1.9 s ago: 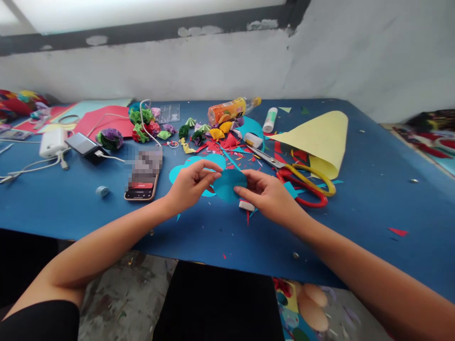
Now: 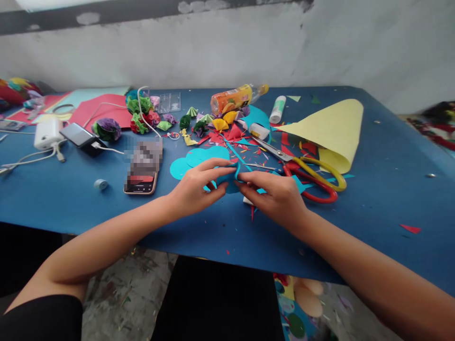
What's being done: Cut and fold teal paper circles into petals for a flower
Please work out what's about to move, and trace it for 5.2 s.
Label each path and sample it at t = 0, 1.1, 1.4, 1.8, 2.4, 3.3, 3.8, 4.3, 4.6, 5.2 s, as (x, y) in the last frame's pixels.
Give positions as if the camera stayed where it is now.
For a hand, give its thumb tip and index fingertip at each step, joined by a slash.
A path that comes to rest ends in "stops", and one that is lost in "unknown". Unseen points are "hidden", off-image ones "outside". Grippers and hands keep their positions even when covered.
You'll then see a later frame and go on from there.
teal paper circle: (230, 177) (230, 196) (228, 175) (229, 182) (229, 189) (238, 188) (240, 166) (259, 172) (257, 173) hidden
teal paper circle: hidden hidden (213, 179) (213, 179) (213, 179) (213, 179) (213, 179) (211, 175) (214, 171) (231, 183)
left hand: (225, 182)/(238, 172) (230, 193)/(234, 186) (231, 174)/(228, 177) (236, 179)/(234, 181) (236, 183)/(237, 186) (230, 184)/(235, 183) (224, 179)/(224, 168) (214, 187)/(217, 167) (213, 180)/(219, 162) (235, 197)/(235, 191)
right hand: (239, 183)/(231, 179) (236, 190)/(228, 182) (239, 177)/(237, 178) (230, 187)/(229, 189) (235, 190)/(231, 195) (239, 182)/(237, 184) (257, 167)/(240, 164) (278, 166)/(257, 172) (268, 166)/(251, 171) (235, 185)/(233, 173)

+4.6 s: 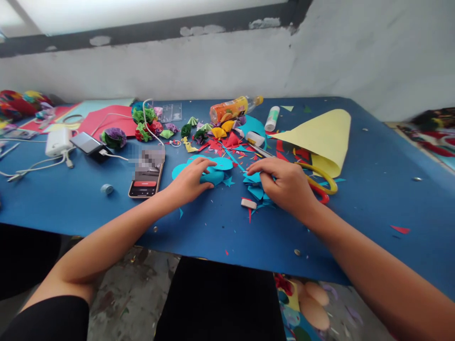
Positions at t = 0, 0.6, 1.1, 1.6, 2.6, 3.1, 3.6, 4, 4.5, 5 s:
teal paper circle: (213, 176) (228, 186) (223, 180) (225, 183) (234, 178) (234, 184) (230, 187) (225, 187) (236, 303) (222, 275)
left hand: (212, 185)/(218, 167) (232, 200)/(232, 194) (230, 183)/(225, 180) (230, 187)/(224, 182) (227, 188)/(236, 172) (234, 196)/(236, 181) (229, 191)/(230, 188) (232, 181)/(230, 183) (240, 201)/(243, 208) (234, 316)/(231, 308)
right hand: (263, 170)/(247, 176) (232, 188)/(230, 177) (234, 187)/(233, 188) (237, 184)/(237, 187) (244, 177)/(239, 166) (233, 186)/(236, 177) (243, 186)/(232, 180) (238, 192)/(229, 190) (230, 193)/(232, 183) (231, 186)/(228, 186)

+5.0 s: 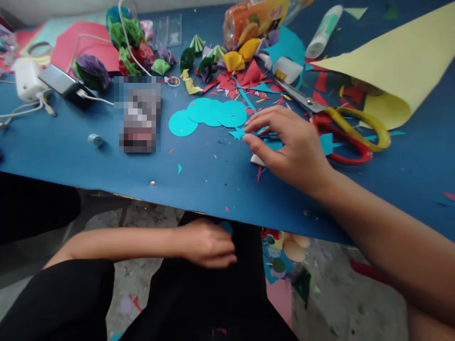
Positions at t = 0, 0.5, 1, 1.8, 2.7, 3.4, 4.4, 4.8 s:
teal paper circle: (225, 228) (233, 231) (256, 148) (245, 131) (247, 139) (246, 139) (253, 130) (255, 128)
left hand: (233, 260)/(231, 253) (230, 237)/(236, 225) (261, 153)/(256, 148) (253, 146)/(255, 138) (247, 141)/(257, 145) (255, 154)/(247, 159) (246, 153)/(252, 149) (248, 125)/(254, 139)
right hand: (249, 134)/(244, 135) (258, 135)/(253, 136) (268, 132)/(279, 90) (250, 126)/(257, 129) stops

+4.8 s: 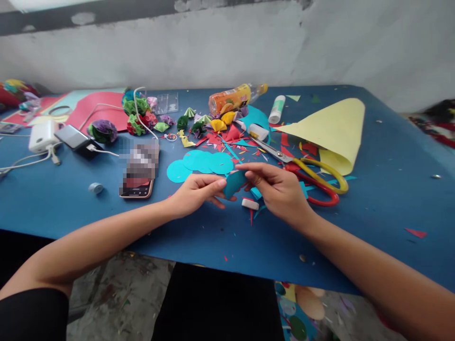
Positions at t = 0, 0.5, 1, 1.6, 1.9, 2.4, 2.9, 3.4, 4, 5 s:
teal paper circle: (235, 183) (236, 187) (229, 178) (227, 183) (226, 186) (228, 195) (232, 194) (227, 193) (223, 184) (229, 190)
left hand: (230, 180)/(236, 188) (232, 191)/(228, 186) (220, 178)/(210, 180) (221, 188)/(231, 176) (221, 188)/(232, 179) (221, 186)/(222, 188) (224, 190)/(228, 185) (228, 190)/(234, 180) (223, 175)/(223, 173) (229, 185)/(232, 183)
right hand: (244, 171)/(233, 166) (237, 192)/(227, 173) (233, 186)/(233, 182) (238, 186)/(231, 181) (237, 187)/(230, 185) (234, 190)/(235, 194) (235, 188)/(234, 179) (232, 185)/(231, 184) (223, 185)/(224, 179) (231, 187)/(228, 185)

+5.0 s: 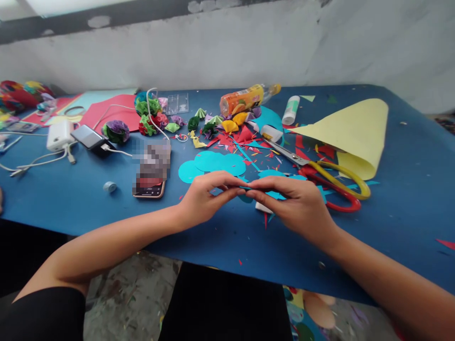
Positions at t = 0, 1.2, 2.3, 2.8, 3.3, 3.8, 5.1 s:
teal paper circle: (246, 194) (247, 193) (247, 188) (249, 184) (246, 194) (247, 193) (249, 198)
left hand: (246, 189)/(249, 188) (242, 193)/(249, 190) (243, 188)/(246, 187) (244, 191)/(249, 183) (245, 191)/(246, 190) (243, 191)/(244, 187) (248, 194)/(242, 204)
right hand: (247, 191)/(244, 189) (250, 192)/(243, 192) (251, 185)/(246, 181) (251, 181)/(253, 174) (247, 193)/(243, 192) (245, 201)/(243, 188) (256, 196)/(251, 202)

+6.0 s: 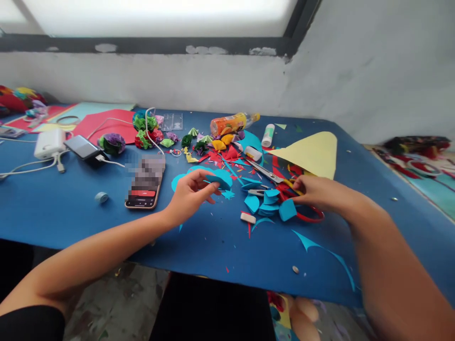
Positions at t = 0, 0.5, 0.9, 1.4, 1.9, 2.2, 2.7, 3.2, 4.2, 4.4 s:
red and yellow scissors: (287, 186) (291, 167) (275, 177) (245, 204) (245, 204) (243, 204) (243, 204) (244, 203) (284, 171) (269, 176)
teal paper circle: (217, 182) (212, 171) (209, 169) (210, 170) (210, 171) (209, 171) (210, 172) (210, 173) (225, 195) (225, 195)
left hand: (220, 184)/(215, 181) (211, 171)/(211, 172) (208, 167)/(202, 175) (207, 166)/(203, 177) (208, 167)/(201, 178) (208, 167)/(200, 179) (208, 167)/(197, 181) (208, 168)/(199, 181) (209, 184)/(201, 169) (209, 184)/(203, 170)
right hand: (289, 196)/(298, 194) (292, 177)/(303, 171) (284, 186)/(263, 179) (236, 220)/(235, 206) (238, 224)/(234, 208) (238, 219)/(234, 207) (239, 226)/(232, 204) (239, 218)/(242, 216) (275, 175)/(285, 175) (269, 181)/(276, 174)

